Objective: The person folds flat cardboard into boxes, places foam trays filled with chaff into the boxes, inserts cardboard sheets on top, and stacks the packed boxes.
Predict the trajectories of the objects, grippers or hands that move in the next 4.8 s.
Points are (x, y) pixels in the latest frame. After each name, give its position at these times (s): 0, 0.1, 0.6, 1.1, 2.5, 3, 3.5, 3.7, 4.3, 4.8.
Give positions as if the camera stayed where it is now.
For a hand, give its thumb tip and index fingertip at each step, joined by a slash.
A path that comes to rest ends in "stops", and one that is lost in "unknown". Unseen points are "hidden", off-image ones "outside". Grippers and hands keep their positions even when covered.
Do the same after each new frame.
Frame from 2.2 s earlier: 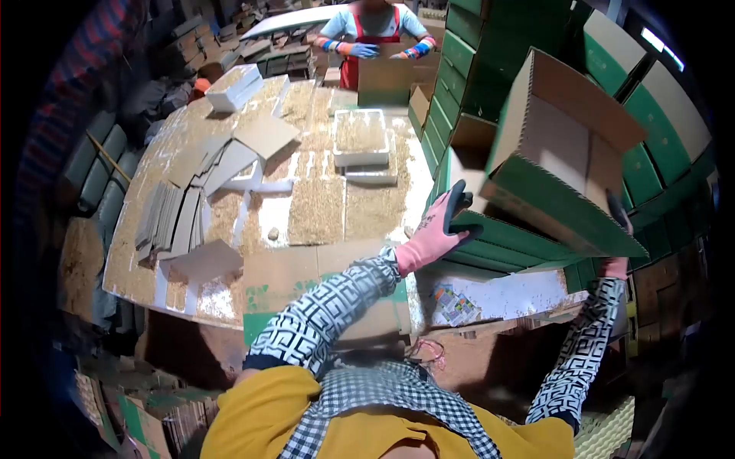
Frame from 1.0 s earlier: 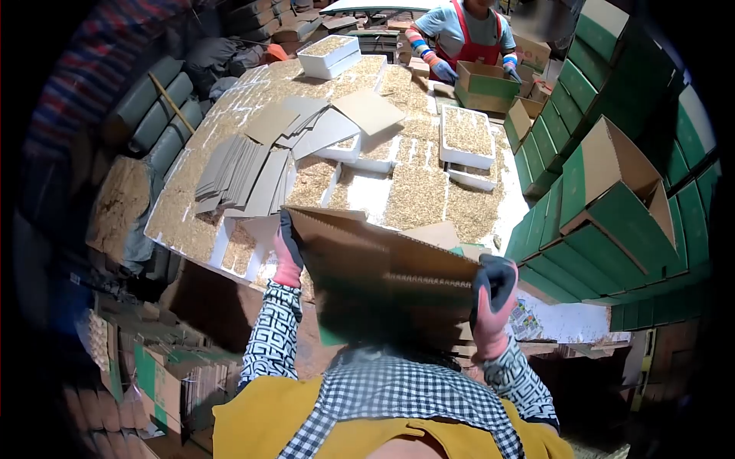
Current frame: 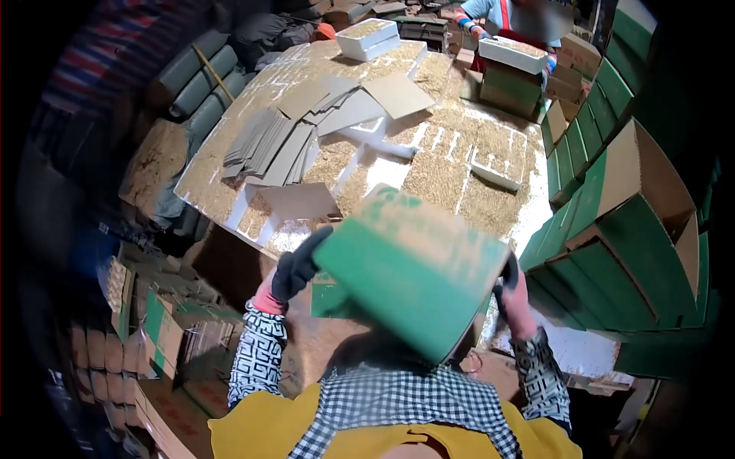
green cardboard box: (411, 270) (395, 283) (387, 286) (379, 258) (396, 259) (417, 263) (417, 263) (417, 263) (417, 263) (393, 256)
foam tray of chaff: (434, 181) (434, 181) (433, 191) (451, 202) (382, 245) (433, 267) (433, 267) (433, 267) (433, 267) hidden
cardboard sheet: hidden hidden (288, 149) (288, 149) (291, 153) (386, 191) (388, 194) (388, 195) (402, 240) (387, 258)
left hand: (305, 252)/(332, 234) (348, 259)/(336, 228) (342, 267)/(342, 245) (340, 243)/(340, 220) (297, 186)/(297, 171) (349, 220)/(361, 197) (349, 220)/(363, 196) (347, 220)/(363, 196) (404, 284)/(416, 263) (335, 242)/(326, 211)
right hand: (483, 276)/(489, 248) (468, 280)/(467, 273) (457, 172)/(473, 164) (490, 191)/(495, 194) (433, 284)/(458, 283) (522, 323)/(534, 324) (516, 331)/(531, 327) (520, 327)/(523, 326) (480, 244)/(489, 220) (447, 276)/(443, 252)

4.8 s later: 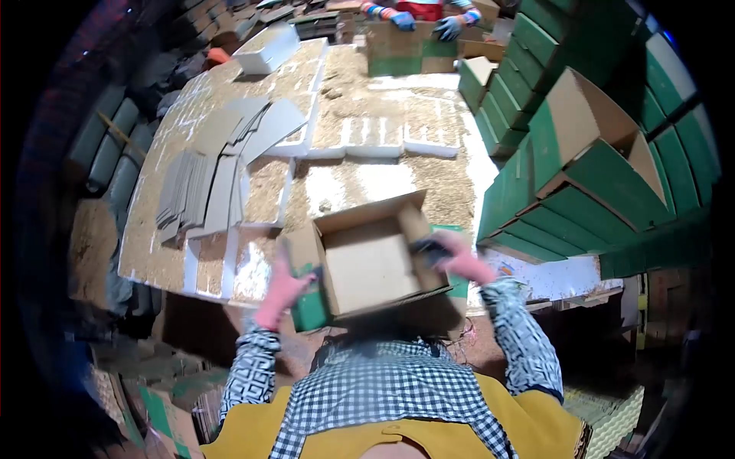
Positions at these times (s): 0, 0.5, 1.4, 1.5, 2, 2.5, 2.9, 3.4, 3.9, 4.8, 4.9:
green cardboard box: (373, 262) (446, 172) (569, 125) stops
green cardboard box: (308, 287) (316, 284) (328, 279) (318, 282) (317, 269) (371, 279) (425, 250) (390, 277) (398, 265) (381, 265) (386, 265)
foam tray of chaff: hidden hidden (211, 263) (211, 263) (211, 263) (211, 263) (211, 263) (211, 263) (211, 263) (202, 251) (282, 200)
left hand: (310, 270)/(287, 241) (343, 164)/(352, 154) (329, 212)/(309, 199) (267, 255)/(250, 258) (227, 264)/(233, 259) (253, 213)/(261, 208) (383, 295)/(386, 271) (320, 297)/(331, 285) (278, 246)/(280, 241) (181, 311)/(182, 299) (242, 277)/(226, 257)
right hand: (434, 261)/(423, 241) (526, 216)/(571, 157) (601, 268)/(606, 252) (450, 267)/(449, 246) (421, 234)/(422, 214) (468, 236)/(480, 225) (454, 208)/(481, 172) (464, 302)/(440, 278) (433, 226)/(450, 197) (414, 229)/(414, 201) (443, 211)/(434, 191)

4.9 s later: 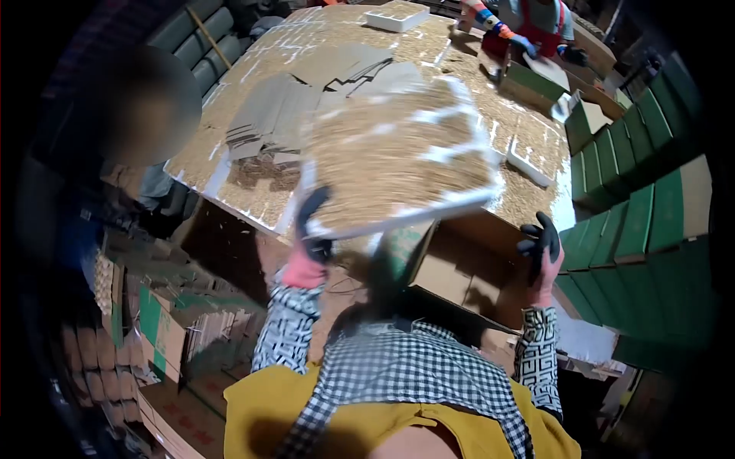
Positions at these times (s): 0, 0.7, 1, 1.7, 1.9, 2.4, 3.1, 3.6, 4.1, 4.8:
green cardboard box: (471, 266) (481, 275) (473, 262) (477, 258) (477, 258) (477, 258) (477, 258) (487, 259) (478, 231) hidden
foam tray of chaff: (396, 161) (488, 259) (476, 254) (476, 254) (476, 254) (476, 254) hidden hidden hidden hidden
cardboard sheet: (318, 129) (318, 129) (330, 116) (421, 127) (426, 147) (529, 208) (492, 257) (485, 265) hidden hidden
small colorful card: hidden hidden hidden (551, 317) (569, 305) (504, 259) hidden hidden hidden hidden
left hand: (335, 225)/(325, 198) (409, 199)/(403, 184) (334, 136)/(324, 133) (377, 162)/(379, 144) (381, 194)/(384, 175) (452, 235)/(471, 220) (463, 283)/(469, 267) (454, 266)/(467, 248) (426, 222)/(425, 209) (679, 272)/(700, 220)
right hand: (549, 242)/(544, 218) (527, 292)/(545, 274) (525, 289)/(548, 271) (554, 315)/(556, 317) (570, 314)/(573, 309) (508, 255)/(518, 237) (562, 294)/(575, 286) (514, 281)/(519, 259) (518, 268)/(538, 241) unknown

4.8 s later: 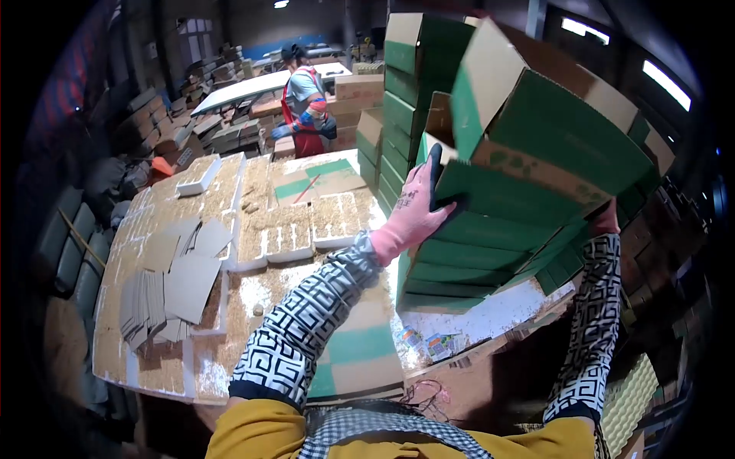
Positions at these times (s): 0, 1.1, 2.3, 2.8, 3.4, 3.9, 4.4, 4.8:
green cardboard box: (546, 126) (402, 161) stops
green cardboard box: (356, 350) (283, 339) (293, 372) (318, 340) (326, 336) (318, 349) (292, 346) (303, 341)
foam tray of chaff: (161, 369) (161, 369) (161, 369) (161, 369) (155, 369) (236, 314) (336, 322) (296, 326)
left hand: (453, 209)/(432, 150) (199, 311)/(210, 304) (225, 387)/(246, 378) (229, 362)/(218, 350) (159, 380)/(156, 388) (199, 362)/(201, 350) (251, 327)/(247, 316) (216, 308)/(194, 289)
right hand: (609, 181)/(594, 171) (367, 284)/(367, 285) (351, 373)/(322, 352) (329, 306)/(333, 279) (326, 309)/(329, 277) (318, 300)/(315, 280) (372, 329)/(383, 297) (323, 328)/(340, 301)

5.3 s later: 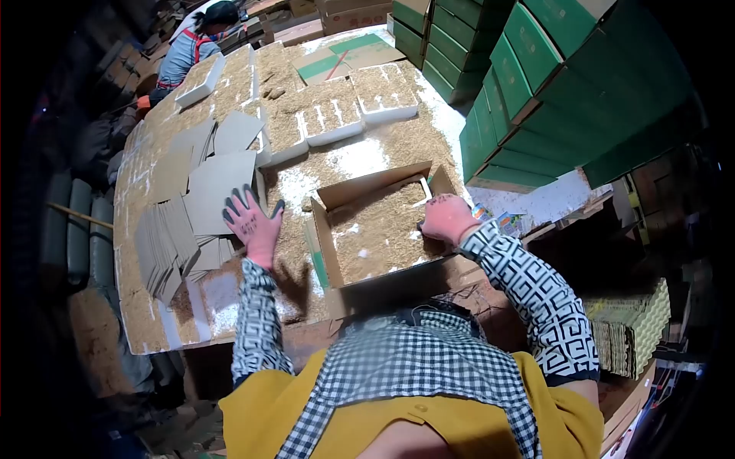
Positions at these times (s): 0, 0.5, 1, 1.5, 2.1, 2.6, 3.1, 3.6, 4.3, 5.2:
green cardboard box: (385, 235) (385, 235) (385, 235) (385, 235) (385, 235) (380, 227) outside hidden hidden hidden
stack of green boxes: (540, 143) (540, 143) (540, 143) (540, 143) (540, 143) (540, 143) (540, 143) (540, 143) (579, 100) (521, 72)
cardboard sheet: hidden (206, 150) (187, 157) (200, 186) (384, 229) (386, 231) hidden hidden hidden hidden
cardboard sheet: (222, 192) (225, 203) (273, 210) stops
small colorful card: hidden hidden (496, 205) (489, 187) hidden hidden hidden hidden hidden hidden
left hand: (275, 208)/(249, 192) (200, 183)/(194, 184) (183, 209)/(177, 204) (224, 270)/(211, 266) (373, 276)/(376, 257) (369, 268)/(355, 234) outside (602, 45)/outside (492, 151)/(466, 92) (490, 129)/(471, 107)
right hand: (424, 222)/(436, 219) (495, 219)/(505, 210) (494, 208)/(503, 204) (483, 208)/(484, 179) (418, 234)/(413, 225) (425, 225)/(431, 194) unknown

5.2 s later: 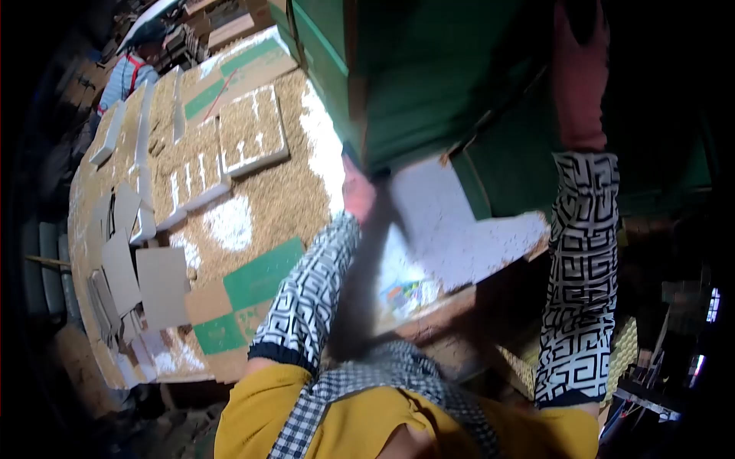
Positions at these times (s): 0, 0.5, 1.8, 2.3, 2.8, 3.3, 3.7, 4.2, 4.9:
green cardboard box: (247, 304) (261, 315) (163, 380) (203, 366) (213, 355) (215, 341) (209, 345) (201, 338) (204, 345)
stack of green boxes: (425, 80) (390, 89) stops
foam tray of chaff: (197, 174) (197, 174) (197, 174) (197, 174) (197, 174) (197, 174) (198, 190) (209, 284) (196, 345)
cardboard sheet: (163, 287) (163, 287) (163, 287) (163, 287) (163, 287) (163, 287) (163, 287) (163, 287) (153, 270)
left hand: (373, 177)/(340, 150) (205, 322)/(183, 316) (134, 367)/(135, 357) (213, 433)/(201, 393) (161, 376)/(172, 345) (187, 355)/(174, 334) (181, 350)/(172, 333) (164, 327)/(169, 312) (147, 318)/(141, 310)
right hand: (562, 20)/(589, 2) (385, 299)/(398, 279) (214, 400)/(200, 387) (208, 313)/(188, 285) (259, 343)/(241, 316) (186, 201)/(199, 212) (209, 214)/(219, 202) (257, 303)/(264, 278) (226, 346)/(235, 336)

